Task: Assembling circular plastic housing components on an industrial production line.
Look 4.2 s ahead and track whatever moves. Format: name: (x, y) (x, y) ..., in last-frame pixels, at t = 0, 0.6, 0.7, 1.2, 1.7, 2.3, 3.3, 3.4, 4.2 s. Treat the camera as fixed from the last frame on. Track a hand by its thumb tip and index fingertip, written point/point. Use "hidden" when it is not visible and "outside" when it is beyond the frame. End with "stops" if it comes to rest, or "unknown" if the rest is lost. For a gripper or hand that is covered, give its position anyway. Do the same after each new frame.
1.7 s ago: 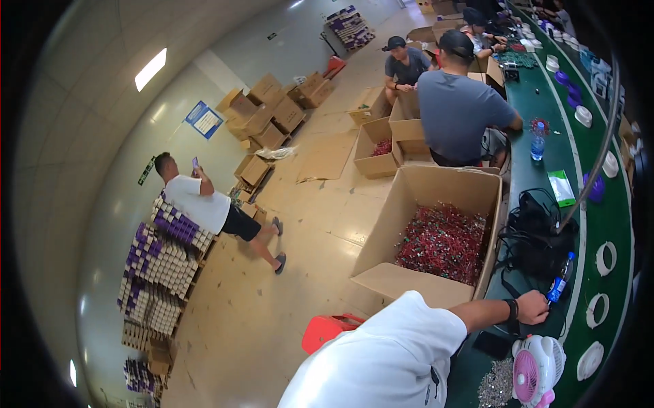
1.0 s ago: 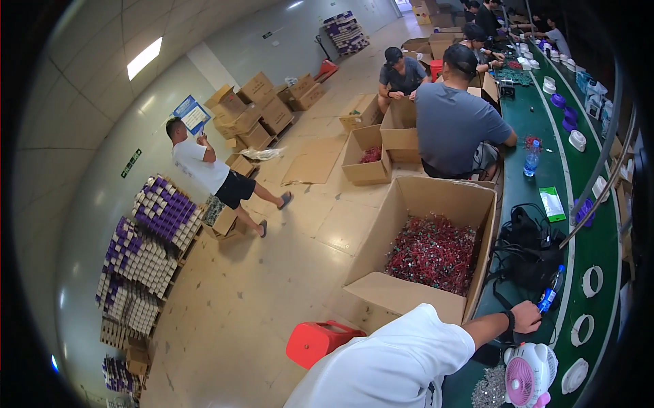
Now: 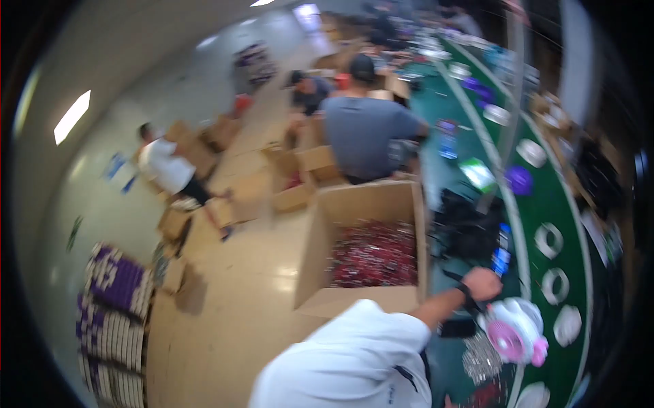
white plastic ring: (555, 286) (555, 286) (555, 286) (555, 286) (555, 286) (555, 286) (568, 318) (573, 320) (564, 363)
red wire: hidden (543, 279) (543, 279) (543, 279) (538, 289) (558, 338) hidden hidden hidden
left hand: (495, 284)/(489, 283) (484, 269)/(477, 268) (483, 269)/(476, 268) (478, 269)/(470, 270) (478, 269)/(470, 270) (479, 266)/(471, 268) (474, 261)/(467, 266) stops
right hand: (441, 401)/(445, 399) (436, 387)/(438, 396) (441, 386)/(441, 396) (529, 374)/(525, 380) (535, 310)/(537, 304) (533, 367)/(538, 365) (553, 332)/(555, 330) (556, 336)/(558, 335) (558, 365)/(559, 368)

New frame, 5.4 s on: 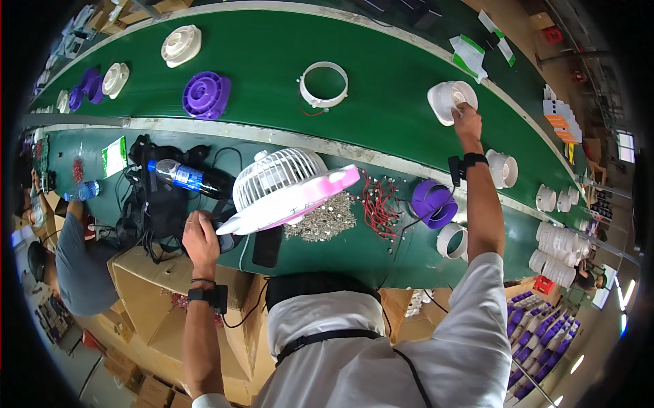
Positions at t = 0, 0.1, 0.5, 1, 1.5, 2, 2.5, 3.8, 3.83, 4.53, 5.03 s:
white plastic ring: (456, 99) (458, 101) (528, 151) stops
white plastic ring: (323, 85) (323, 85) (323, 85) (323, 85) (323, 85) (323, 85) (392, 108) (358, 172) stops
red wire: (311, 114) (311, 114) (321, 128) (331, 142) (381, 270) hidden hidden hidden hidden hidden hidden
purple plastic ring: (435, 204) (435, 204) (435, 204) (435, 204) (435, 204) (435, 204) (435, 204) (435, 204) (437, 205) (382, 116) (326, 102)
left hand: (201, 214)/(207, 217) (201, 214)/(208, 217) (203, 212)/(208, 216) (203, 205)/(208, 208) (205, 200)/(207, 203) (203, 199)/(205, 202) (202, 204)/(205, 207) (200, 200)/(203, 202) (201, 199)/(203, 202) (202, 205)/(206, 208) (203, 208)/(207, 212)
right hand: (453, 109)/(458, 106) (451, 108)/(458, 100) (334, 132)/(326, 124) (337, 137)/(337, 132) (370, 224)/(375, 205) (373, 219)/(374, 205) (363, 130)/(370, 119) (405, 197)/(417, 191) (413, 201)/(428, 196) (373, 146)/(374, 140) (329, 124)/(325, 120)

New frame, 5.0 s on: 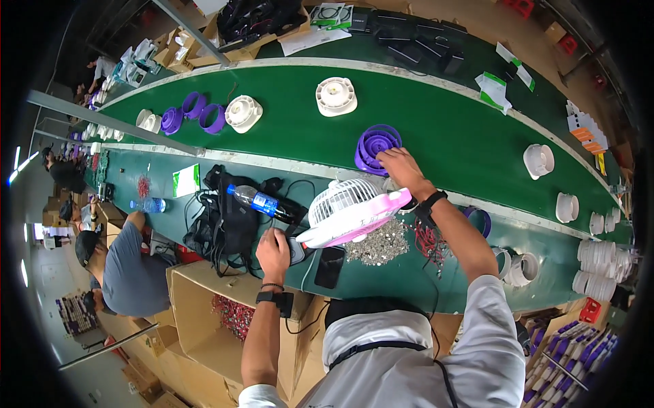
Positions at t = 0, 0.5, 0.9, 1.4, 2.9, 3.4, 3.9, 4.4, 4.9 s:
white plastic ring: (403, 198) (403, 198) (403, 198) (403, 198) (395, 99) (401, 96) (411, 101) (417, 103) (427, 107)
purple plastic ring: (381, 145) (390, 149) (399, 151) (416, 134) (491, 157) stops
right hand: (384, 164)/(381, 161) (390, 168)/(388, 165) (398, 171)/(396, 168) (410, 151)/(409, 147) (398, 115)/(397, 112) (400, 109)/(399, 105) (411, 113)/(409, 110) (418, 116)/(417, 113) (428, 118)/(427, 114)

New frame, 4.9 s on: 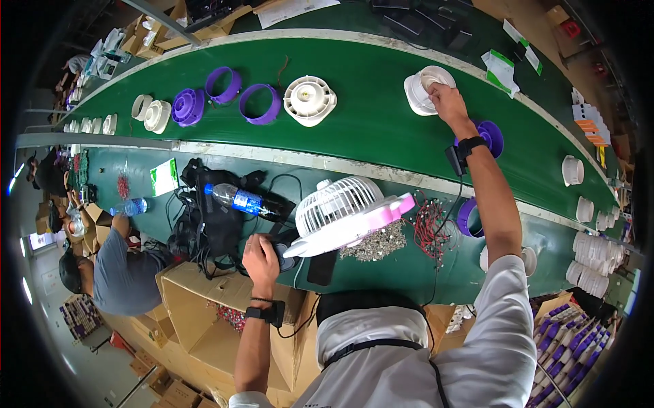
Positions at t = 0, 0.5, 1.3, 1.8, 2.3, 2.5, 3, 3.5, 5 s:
white plastic ring: (434, 87) (448, 91) (484, 114) stops
white plastic ring: hidden hidden (491, 248) (492, 191) (382, 93) (373, 98) (386, 101) (401, 100) (479, 132)
red wire: (282, 69) (282, 69) (282, 69) (282, 69) (282, 69) (282, 69) (282, 69) (282, 69) (438, 264)
left hand: (261, 238)/(266, 240) (262, 235)/(267, 238) (258, 222)/(259, 221) (262, 225)/(263, 229) (265, 232)/(267, 236) (267, 234)/(268, 239) (267, 233)/(268, 238) (266, 232)/(268, 236) (263, 229)/(265, 232)
right hand: (433, 97)/(431, 92) (443, 98)/(442, 93) (482, 256)/(487, 255) (486, 221)/(488, 214) (384, 120)/(379, 115) (375, 120)/(369, 116) (382, 122)/(379, 117) (383, 117)/(385, 112) (439, 256)/(441, 244)

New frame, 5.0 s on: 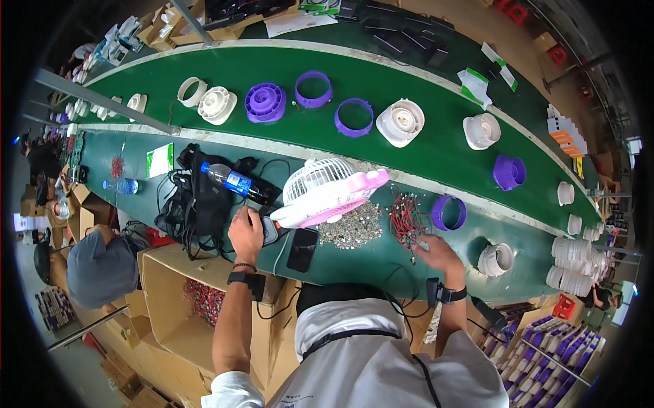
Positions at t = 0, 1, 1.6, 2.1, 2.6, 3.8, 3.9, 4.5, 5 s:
purple plastic ring: (355, 117) (355, 117) (355, 117) (355, 117) (390, 106) (474, 214) (473, 214) (488, 203) (367, 105)
purple plastic ring: (314, 89) (314, 89) (314, 89) (314, 89) (314, 89) (454, 211) (454, 211) (453, 216) (453, 216)
red wire: (296, 105) (324, 112) (407, 219) hidden hidden hidden hidden hidden hidden
right hand: (416, 245)/(417, 235) (337, 126)/(333, 118) (413, 226)/(417, 228) (394, 170)/(396, 163) (397, 123)/(396, 120) (441, 218)/(445, 210) (441, 219)/(445, 210) (447, 203)/(449, 195) (366, 133)/(361, 129)

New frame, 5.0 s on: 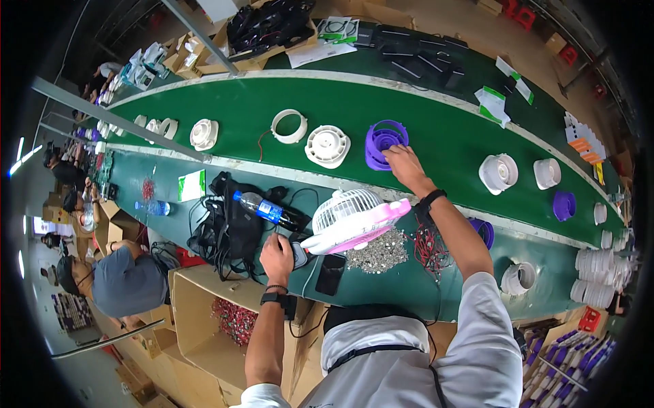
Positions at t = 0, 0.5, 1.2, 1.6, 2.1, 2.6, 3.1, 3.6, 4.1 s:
purple plastic ring: (388, 140) (396, 145) (399, 160) (369, 349) stops
right hand: (391, 161)/(386, 157) (397, 166)/(395, 161) (419, 166)/(420, 154) (447, 140)/(452, 127) outside unknown

